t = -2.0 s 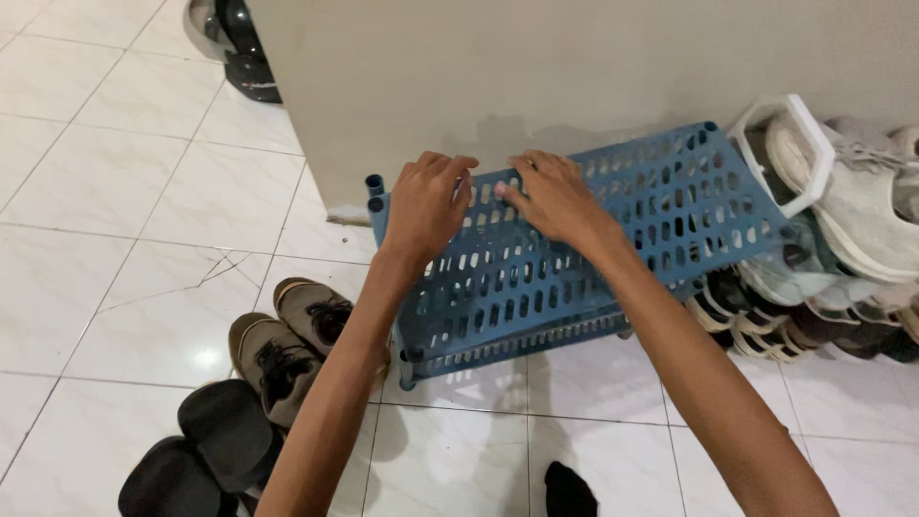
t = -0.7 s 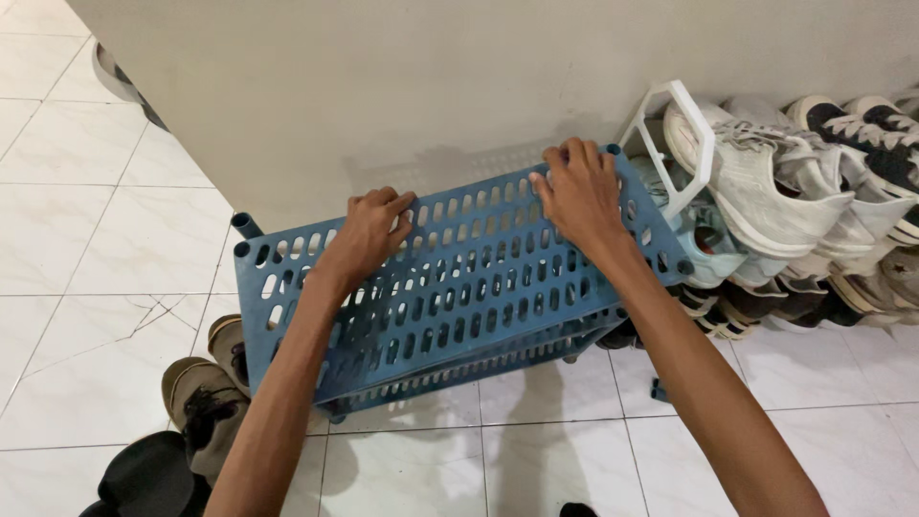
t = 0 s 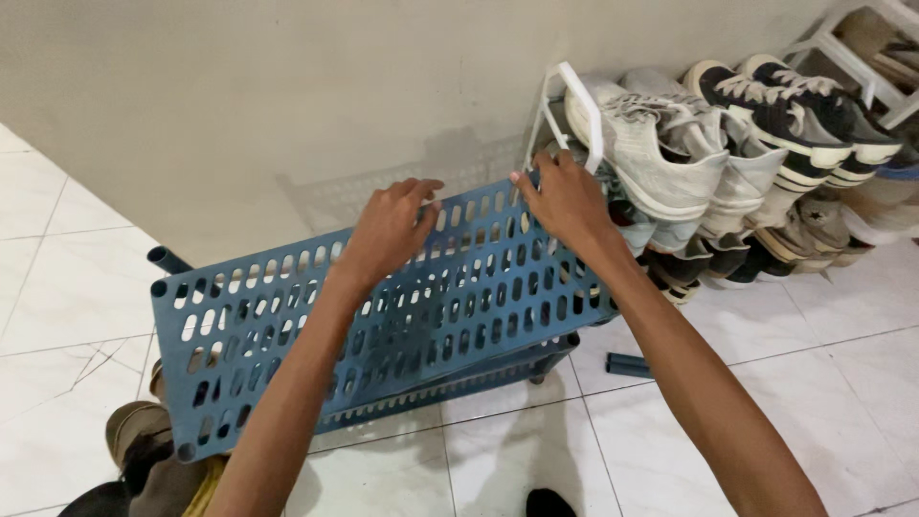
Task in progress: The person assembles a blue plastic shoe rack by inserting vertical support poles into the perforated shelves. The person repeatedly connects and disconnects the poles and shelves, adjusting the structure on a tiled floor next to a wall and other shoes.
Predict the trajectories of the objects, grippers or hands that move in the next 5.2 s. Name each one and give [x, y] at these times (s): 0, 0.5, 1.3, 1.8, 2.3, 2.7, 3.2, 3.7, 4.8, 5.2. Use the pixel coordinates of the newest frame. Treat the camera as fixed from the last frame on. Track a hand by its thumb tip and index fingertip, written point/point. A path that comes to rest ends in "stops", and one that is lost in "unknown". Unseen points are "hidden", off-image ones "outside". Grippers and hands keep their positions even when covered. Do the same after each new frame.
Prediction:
blue perforated plastic shelf: [381, 310] [404, 312] [405, 316] [403, 316] [407, 318] [408, 324] [404, 325] [400, 324] [429, 345] [446, 382]
left hand: [434, 205]/[438, 190] [585, 186]/[578, 180] [594, 199]/[590, 201] [593, 201]/[588, 202] [591, 199]/[587, 200] [589, 203]/[585, 203] [591, 203]/[585, 205] [592, 203]/[585, 204] [587, 203]/[582, 204] [629, 247]/[624, 243]
right hand: [516, 175]/[539, 163] [610, 197]/[591, 182] [587, 233]/[581, 222] [592, 231]/[581, 204] [584, 229]/[577, 211] [585, 231]/[576, 209] [584, 236]/[578, 213] [587, 239]/[581, 220] [605, 219]/[599, 204] [638, 270]/[635, 252]

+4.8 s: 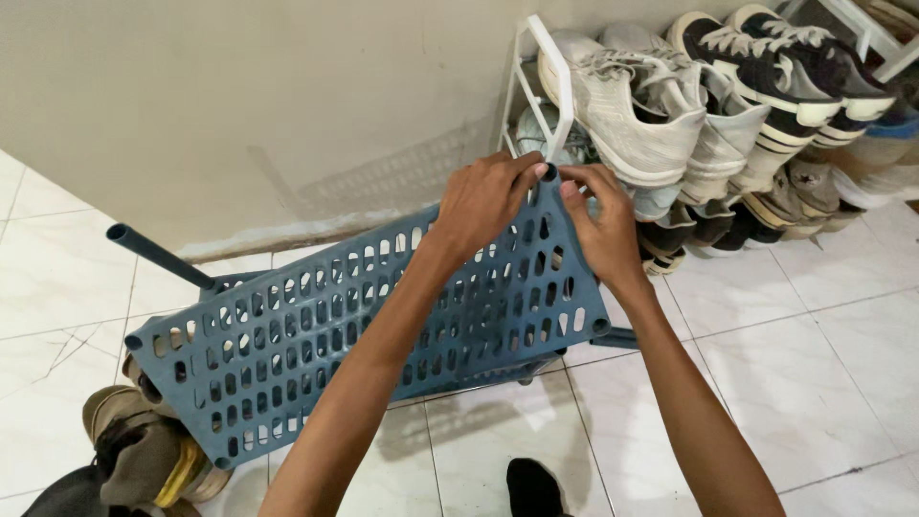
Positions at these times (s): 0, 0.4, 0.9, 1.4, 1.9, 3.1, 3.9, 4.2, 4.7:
blue perforated plastic shelf: [385, 313] [404, 351] [504, 390] [562, 378] [612, 373] [666, 365] [678, 362] [687, 366] [689, 372]
pair of blue plastic poles: [617, 339] [617, 339] [617, 339] [617, 339] [617, 339] [617, 339] [617, 339] [611, 313] [597, 312]
left hand: [542, 168]/[540, 169] [584, 212]/[583, 209] [646, 300]/[634, 283] [659, 316]/[654, 308] [706, 314]/[699, 309] [714, 319]/[709, 318] [669, 336]/[681, 318] [607, 325]/[625, 306] [598, 328]/[611, 308]
right hand: [561, 185]/[558, 169] [596, 237]/[596, 219] [720, 306]/[710, 293] [786, 335]/[782, 326] [715, 335]/[750, 303] [698, 379]/[721, 359] [689, 367]/[706, 349] [698, 368]/[715, 353] [700, 375]/[713, 358]

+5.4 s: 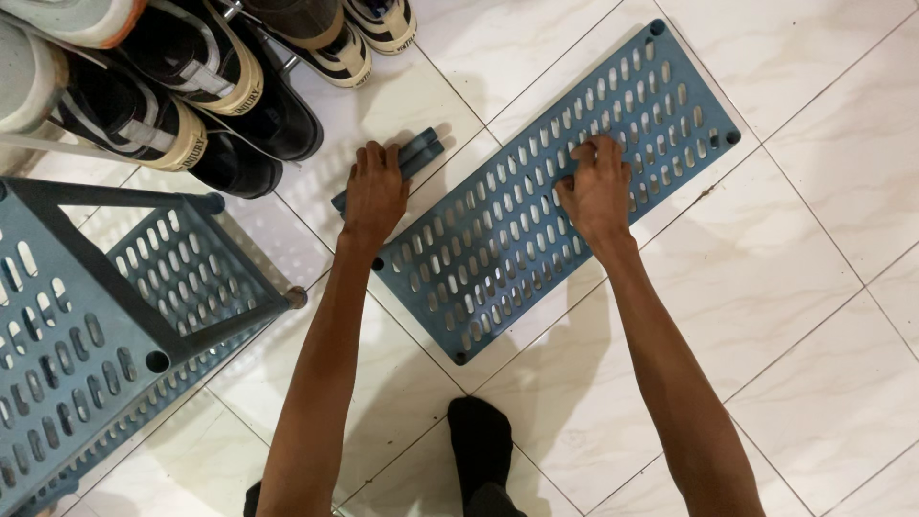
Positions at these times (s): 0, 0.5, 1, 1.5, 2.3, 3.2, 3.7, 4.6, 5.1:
pair of blue plastic poles: [389, 172] [458, 156] [532, 168] [547, 171] stops
left hand: [406, 183]/[393, 150] [478, 170]/[466, 131] [524, 183]/[546, 151] [503, 174]/[503, 130] [386, 233]/[373, 193] [90, 241]/outside [90, 237]/[7, 200] stops
right hand: [569, 182]/[576, 155] [569, 164]/[574, 138] [560, 197]/[571, 158] [559, 197]/[582, 158] [375, 184]/[369, 169] outside outside outside outside

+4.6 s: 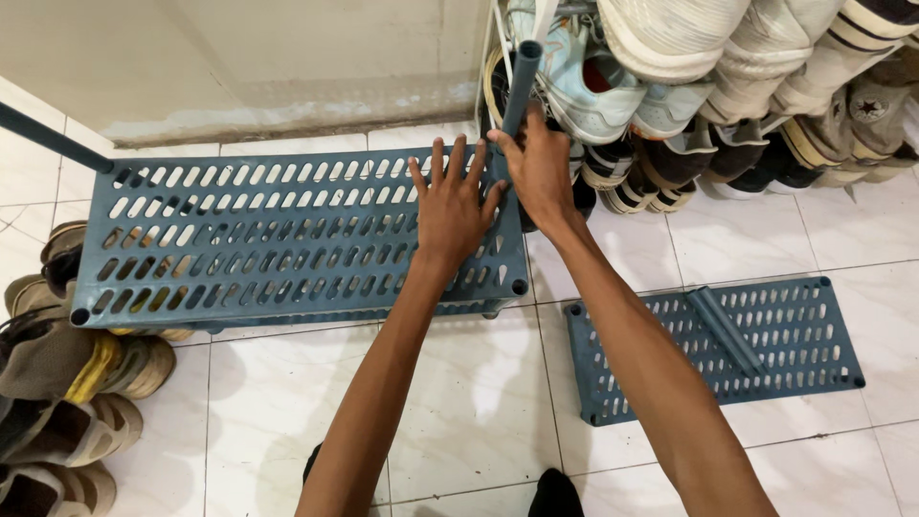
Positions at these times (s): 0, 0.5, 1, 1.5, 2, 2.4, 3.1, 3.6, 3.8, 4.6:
blue plastic pole: [518, 95] [524, 84] [549, 113] [673, 253] [706, 321] [703, 315] [698, 308] [721, 345] stops
left hand: [503, 184]/[481, 141] [501, 183]/[480, 141] [503, 185]/[487, 146] [633, 243]/[647, 213] [650, 316]/[673, 284] [648, 320]/[669, 290] [653, 321]/[676, 296] [652, 315]/[687, 281] [649, 295]/[679, 261] [384, 206]/[394, 158]
right hand: [496, 134]/[513, 114] [496, 130]/[518, 100] [547, 165]/[568, 136] [674, 287]/[692, 267] [718, 350]/[729, 328] [711, 345]/[728, 326] [704, 336]/[729, 315] [707, 317]/[730, 301] [686, 291]/[700, 273] [413, 206]/[417, 177]

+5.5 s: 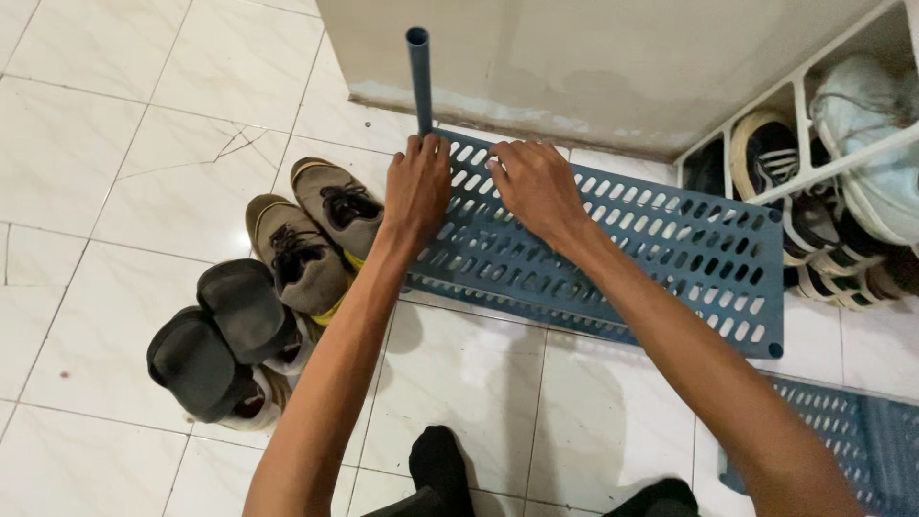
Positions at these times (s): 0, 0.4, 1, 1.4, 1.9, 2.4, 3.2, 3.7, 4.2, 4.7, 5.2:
blue plastic pole: [421, 82] [421, 82] [417, 66] [408, 50] [447, 58] [637, 115] outside outside [885, 387] [860, 387] [868, 386]
left hand: [442, 169]/[441, 149] [439, 172]/[423, 135] [438, 166]/[420, 125] [435, 160]/[416, 125] [455, 165]/[447, 130] [623, 220]/[631, 178] [859, 329]/[888, 295] [872, 368]/[900, 335] [827, 370]/[854, 351] [805, 363]/[833, 349] [808, 371]/[841, 357]
right hand: [492, 165]/[497, 156] [443, 128]/[449, 102] [421, 112]/[423, 91] [406, 97]/[419, 75] [457, 117]/[468, 97] [640, 155]/[659, 136] outside outside [880, 416]/[898, 404] [862, 413]/[879, 402] [874, 407]/[888, 405]

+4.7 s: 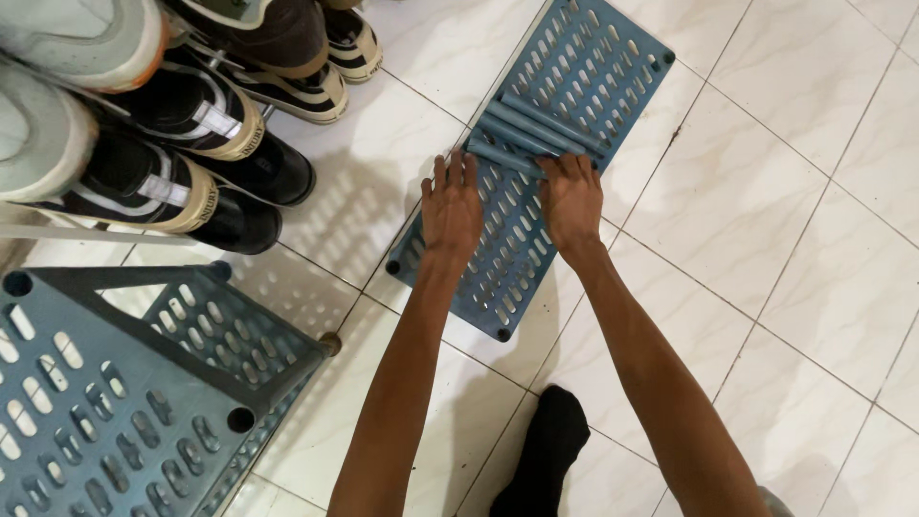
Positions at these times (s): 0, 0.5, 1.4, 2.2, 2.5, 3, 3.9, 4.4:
blue plastic pole: [517, 162] [519, 156] [558, 185] stops
blue plastic shoe rack frame: [115, 416] [115, 416] [115, 416] [115, 416] [115, 416] [115, 416] [54, 412] [40, 428]
left hand: [467, 195]/[465, 156] [476, 202]/[475, 157] [465, 246]/[426, 188] [125, 412]/[44, 368] [82, 491]/outside outside outside/[11, 481] [138, 427]/[61, 384]
right hand: [543, 185]/[540, 161] [540, 177]/[544, 163] [462, 261]/[465, 252] [121, 436]/[107, 402] [79, 471]/[59, 404] [48, 509]/[17, 433] [11, 464]/outside [195, 334]/[148, 293]

